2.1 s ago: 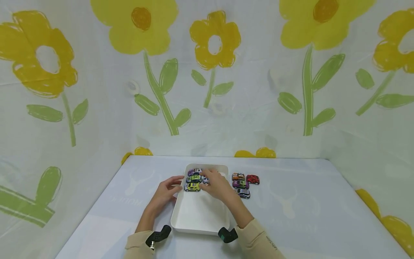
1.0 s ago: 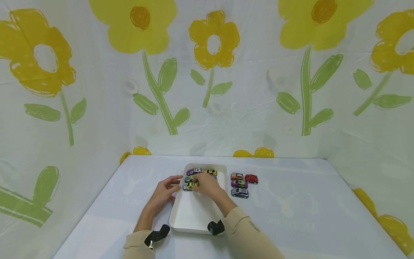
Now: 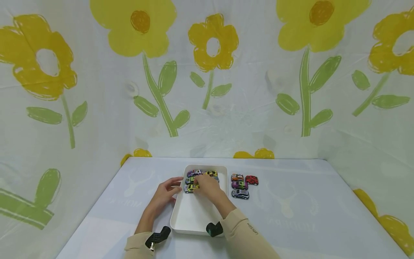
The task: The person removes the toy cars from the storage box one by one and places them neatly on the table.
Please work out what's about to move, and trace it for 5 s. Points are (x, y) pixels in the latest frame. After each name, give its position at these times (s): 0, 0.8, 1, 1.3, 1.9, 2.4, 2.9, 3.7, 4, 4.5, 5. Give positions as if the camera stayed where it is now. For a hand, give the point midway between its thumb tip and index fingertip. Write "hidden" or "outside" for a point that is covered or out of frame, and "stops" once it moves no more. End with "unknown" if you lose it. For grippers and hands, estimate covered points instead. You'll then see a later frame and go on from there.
yellow and white toy car: (191, 189) (207, 181) (221, 178) (236, 177) (255, 180) (258, 186) stops
right hand: (193, 190) (206, 183) (219, 181) (238, 181) (257, 183) (260, 188) (258, 190) (258, 190) (258, 190) (258, 189) (259, 186)

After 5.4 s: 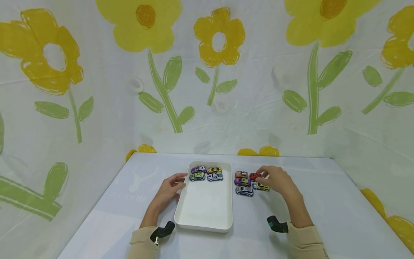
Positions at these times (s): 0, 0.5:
right hand: (256, 179) (228, 175)

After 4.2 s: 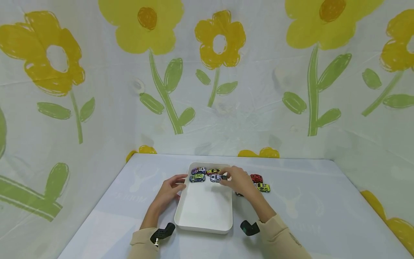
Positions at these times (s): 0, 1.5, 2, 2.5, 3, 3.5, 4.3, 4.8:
white and silver toy car: (218, 178) (256, 186) (260, 191) (262, 196) stops
right hand: (219, 180) (258, 190) (263, 195) stops

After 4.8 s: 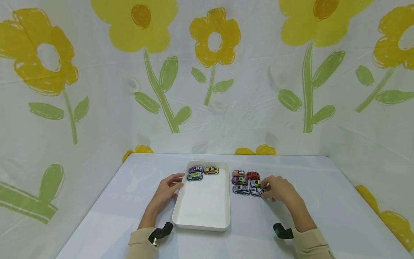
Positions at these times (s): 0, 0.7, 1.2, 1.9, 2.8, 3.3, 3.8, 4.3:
right hand: (262, 194) (261, 190) (246, 182) (212, 176) (194, 174) (194, 176) stops

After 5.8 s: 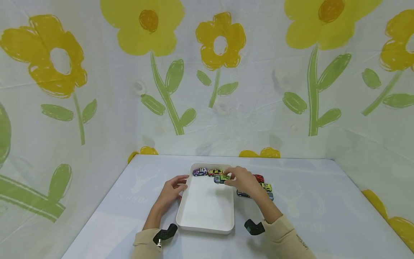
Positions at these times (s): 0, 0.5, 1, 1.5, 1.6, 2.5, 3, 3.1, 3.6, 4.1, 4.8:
green and blue toy car: (222, 178) (238, 178) (253, 175) (267, 175) (270, 175) (273, 180) stops
right hand: (222, 181) (240, 180) (254, 178) (268, 178) (271, 179) (276, 183) (276, 183) (276, 183) (276, 183) (278, 180) (269, 177)

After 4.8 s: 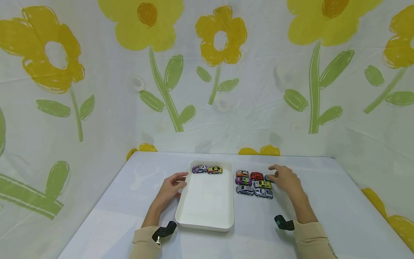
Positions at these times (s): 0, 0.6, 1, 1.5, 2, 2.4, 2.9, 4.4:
yellow and red toy car: (215, 170) (215, 170) (215, 170) (215, 170) (212, 170) (212, 171) (212, 172) (216, 179)
right hand: (268, 174) (240, 171) (223, 171) (213, 169) (211, 170) (212, 173) (213, 175) (215, 181)

